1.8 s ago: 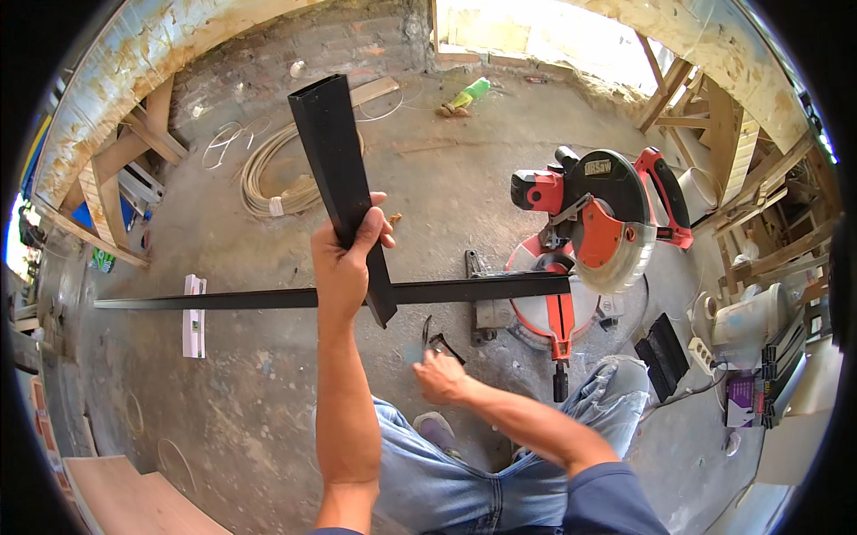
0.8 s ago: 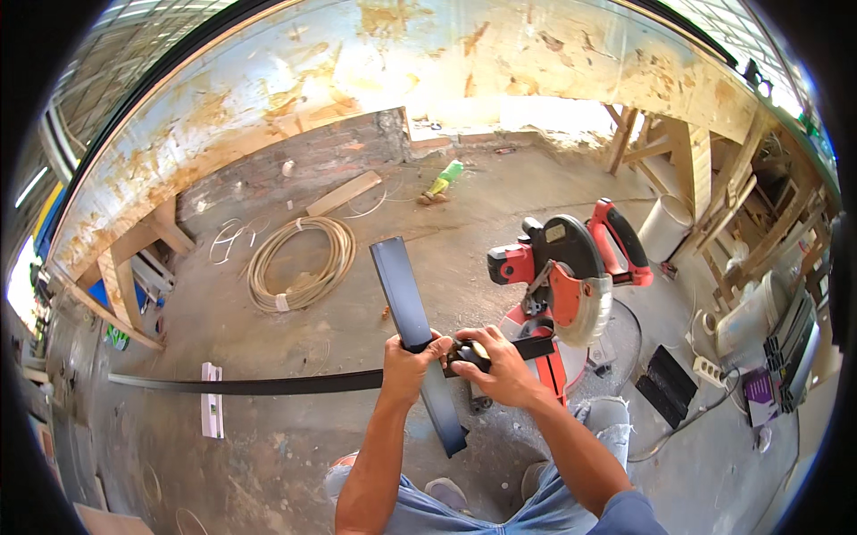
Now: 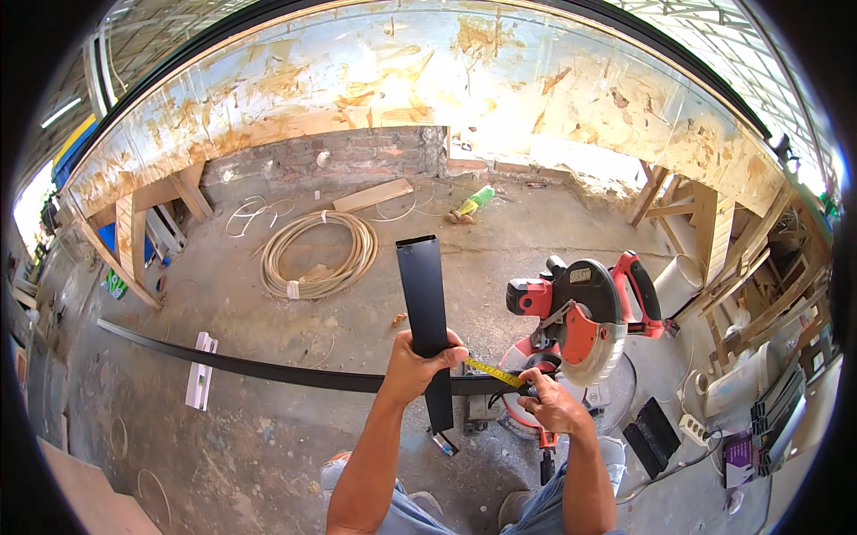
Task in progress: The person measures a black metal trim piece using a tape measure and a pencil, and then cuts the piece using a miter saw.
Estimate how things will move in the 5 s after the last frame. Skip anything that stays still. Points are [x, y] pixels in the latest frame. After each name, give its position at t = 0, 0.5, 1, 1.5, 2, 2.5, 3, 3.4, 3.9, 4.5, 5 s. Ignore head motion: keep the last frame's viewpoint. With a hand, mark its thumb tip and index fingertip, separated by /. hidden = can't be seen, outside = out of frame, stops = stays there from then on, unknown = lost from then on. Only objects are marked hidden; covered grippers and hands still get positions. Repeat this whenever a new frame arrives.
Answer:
short black metal trim piece: [428, 340] [431, 334] [431, 338] [343, 347] [340, 342] [338, 340] [338, 340] [338, 345] [303, 336] [320, 340] [388, 346]
long black metal trim strip: [315, 379] [315, 379] [315, 379] [315, 379] [315, 379] [315, 379] [315, 379] [315, 379] [315, 379] [342, 380] [354, 422]
black and yellow tape measure: [530, 387] [477, 385] [466, 386] [521, 385] [524, 384] [525, 383] [525, 383] [524, 383] [485, 442] [455, 481] [455, 481]
left hand: [466, 349]/[458, 347] [418, 320]/[453, 330] [412, 326]/[453, 334] [260, 307]/[305, 308] [262, 306]/[305, 304] [259, 305]/[303, 306] [259, 305]/[304, 306] [255, 309]/[307, 305] [246, 311]/[286, 306] [248, 312]/[287, 308] [332, 322]/[332, 323]
right hand: [520, 401]/[524, 379] [475, 379]/[471, 365] [463, 380]/[462, 365] [505, 395]/[506, 377] [508, 390]/[508, 373] [509, 390]/[507, 370] [509, 389]/[508, 370] [506, 390]/[504, 369] [453, 453]/[450, 437] [448, 388]/[449, 371] [438, 442]/[442, 434]

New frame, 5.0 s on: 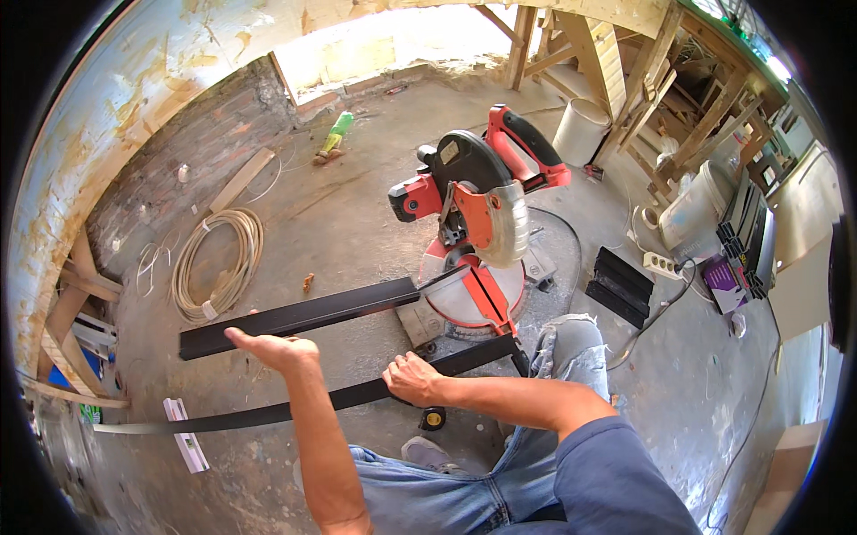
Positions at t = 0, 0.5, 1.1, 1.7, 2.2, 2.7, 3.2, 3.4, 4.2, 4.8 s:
short black metal trim piece: [300, 317] [385, 330] [393, 317] [393, 321] [395, 321] stops
long black metal trim strip: [321, 403] [347, 394] [347, 394] [347, 394] [347, 394] [347, 394] [347, 394] [347, 394] [346, 438] [341, 447]
red and black miter saw: [475, 201] [475, 201] [475, 201] [475, 201] [480, 199] [496, 251] [497, 257] [497, 258] [497, 258] [494, 246]
left hand: [224, 329]/[235, 327] [353, 336]/[351, 334] [359, 336]/[354, 334] [445, 309]/[446, 288] [447, 308]/[446, 286] [454, 308]/[451, 284] [455, 307]/[452, 283] [459, 313]/[453, 287] [461, 439]/[462, 414] [452, 307]/[452, 285]
right hand: [399, 384]/[399, 374] [465, 428]/[454, 398] [472, 301]/[481, 289] [470, 292]/[481, 285] [510, 146]/[521, 128] [566, 270]/[585, 241] [566, 284]/[587, 259] [564, 286]/[585, 264] [564, 285]/[586, 261] [575, 259]/[575, 235]

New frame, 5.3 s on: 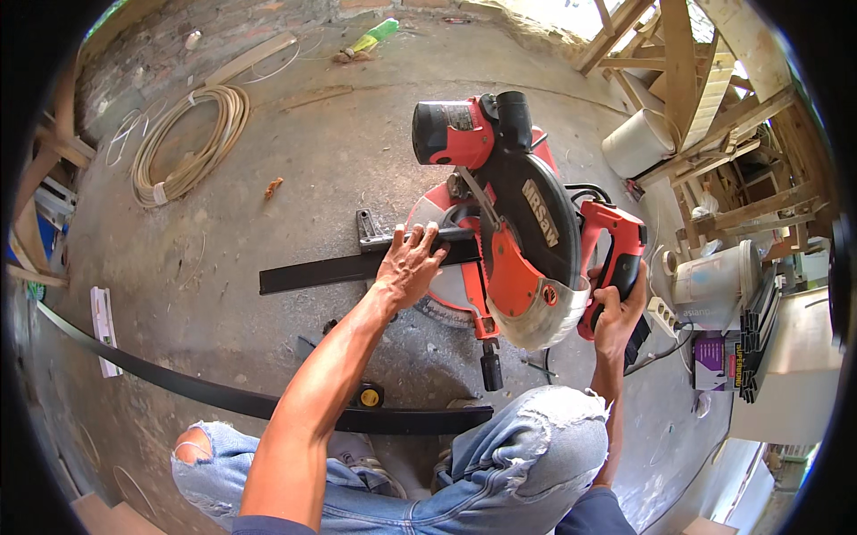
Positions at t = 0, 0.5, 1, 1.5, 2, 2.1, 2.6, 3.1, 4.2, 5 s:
right hand: [604, 291]/[616, 257] [604, 289]/[615, 258] [604, 291]/[616, 258] [607, 265]/[612, 265] [604, 267]/[611, 262] [604, 267]/[613, 253] [650, 230]/[605, 241] [655, 197]/[613, 218] [651, 212]/[605, 229] [648, 209]/[601, 220]

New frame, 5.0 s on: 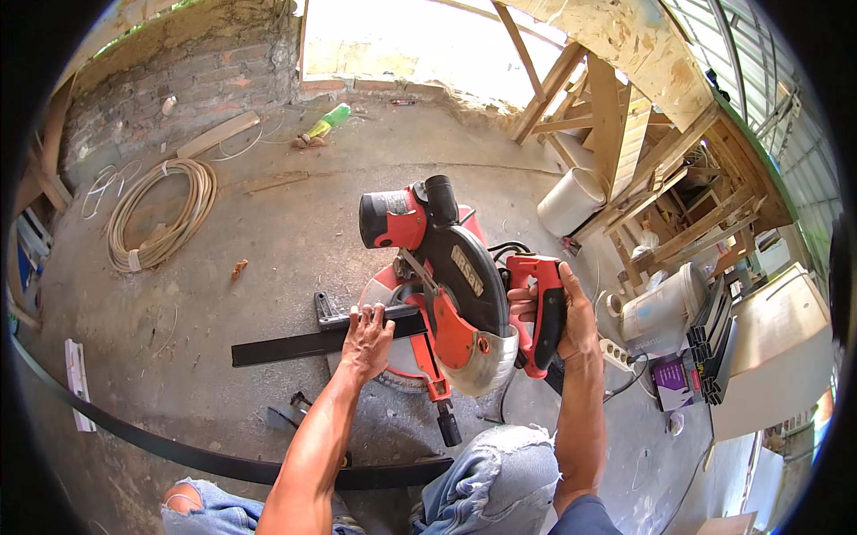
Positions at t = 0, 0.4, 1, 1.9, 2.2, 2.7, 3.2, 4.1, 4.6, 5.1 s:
red and black miter saw: [458, 288] [459, 288] [460, 289] [460, 292] [458, 293] [459, 294] [457, 295] [454, 298] [452, 301] [449, 305]
right hand: [568, 263]/[527, 281] [570, 263]/[532, 284] [573, 267]/[533, 291] [571, 276]/[535, 299] [570, 281]/[533, 298] [572, 283]/[532, 303] [569, 286]/[532, 304] [565, 301]/[528, 319] [561, 313]/[524, 328] [556, 335]/[516, 345]

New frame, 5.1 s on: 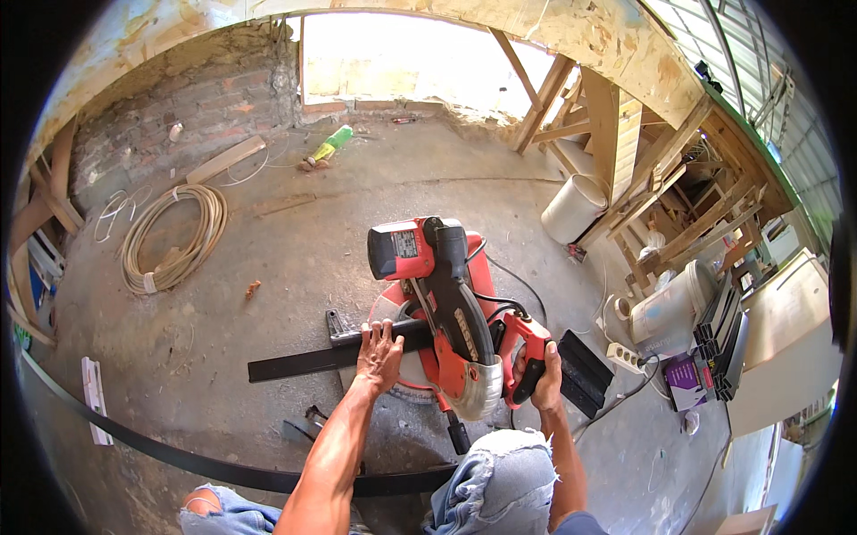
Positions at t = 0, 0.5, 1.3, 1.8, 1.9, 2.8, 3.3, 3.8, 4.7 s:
short black metal trim piece: [341, 356] [342, 357] [342, 354] [335, 355] [339, 356] [320, 351] [321, 348] [285, 347] [244, 362]
red and black miter saw: [455, 318] [462, 302] [461, 287] [458, 260] [459, 262] [453, 256] stops
left hand: [392, 355]/[395, 341] [392, 358]/[396, 339] [395, 357]/[394, 338] [375, 362]/[381, 342] [366, 366]/[373, 344] [240, 351]/[241, 352] [199, 346]/[197, 354] [155, 345]/[159, 363] [121, 341]/[133, 344]
right hand: [558, 343]/[521, 354] [568, 283]/[532, 308] [552, 225]/[527, 256] [517, 172]/[507, 205] [516, 171]/[505, 200] [476, 380]/[471, 380] [408, 356]/[387, 347] [389, 336]/[366, 337] [350, 373]/[332, 369]

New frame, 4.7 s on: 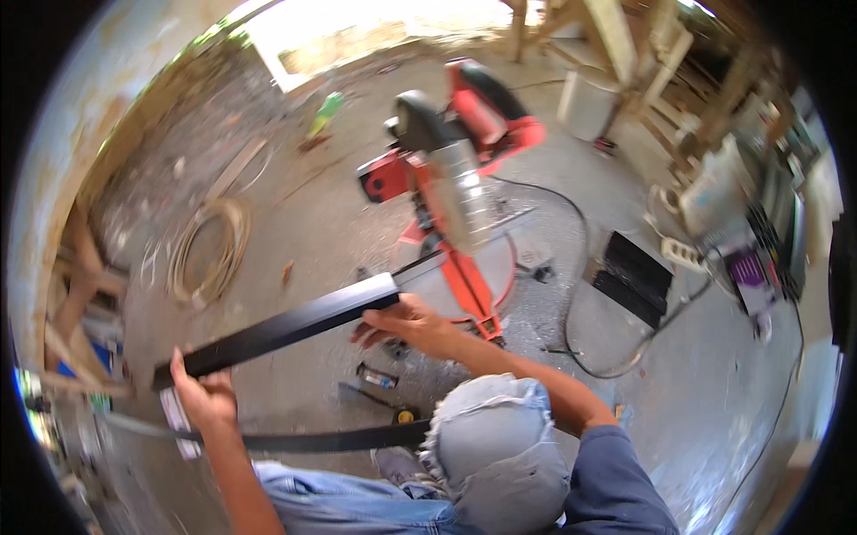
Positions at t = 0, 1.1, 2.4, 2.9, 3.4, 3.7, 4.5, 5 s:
short black metal trim piece: [279, 330] [199, 335] [244, 325] [232, 328] [249, 339] [244, 342] [238, 340] [238, 338]
black and yellow tape measure: [406, 416] [388, 352] [408, 339] [399, 348] [411, 300] [407, 301] [404, 289] [405, 288]
left hand: [176, 347]/[188, 346] [201, 314]/[208, 310] [174, 311]/[226, 286] [158, 325]/[203, 295] [123, 368]/[145, 347] [118, 375]/[138, 355] [119, 376]/[137, 362] [122, 373]/[136, 364]
right hand: [373, 317]/[360, 318] [405, 370]/[387, 337] [431, 339]/[416, 317] [421, 353]/[409, 332] [429, 323]/[403, 282] [426, 327]/[398, 283] [416, 321]/[391, 277] [412, 320]/[387, 276]

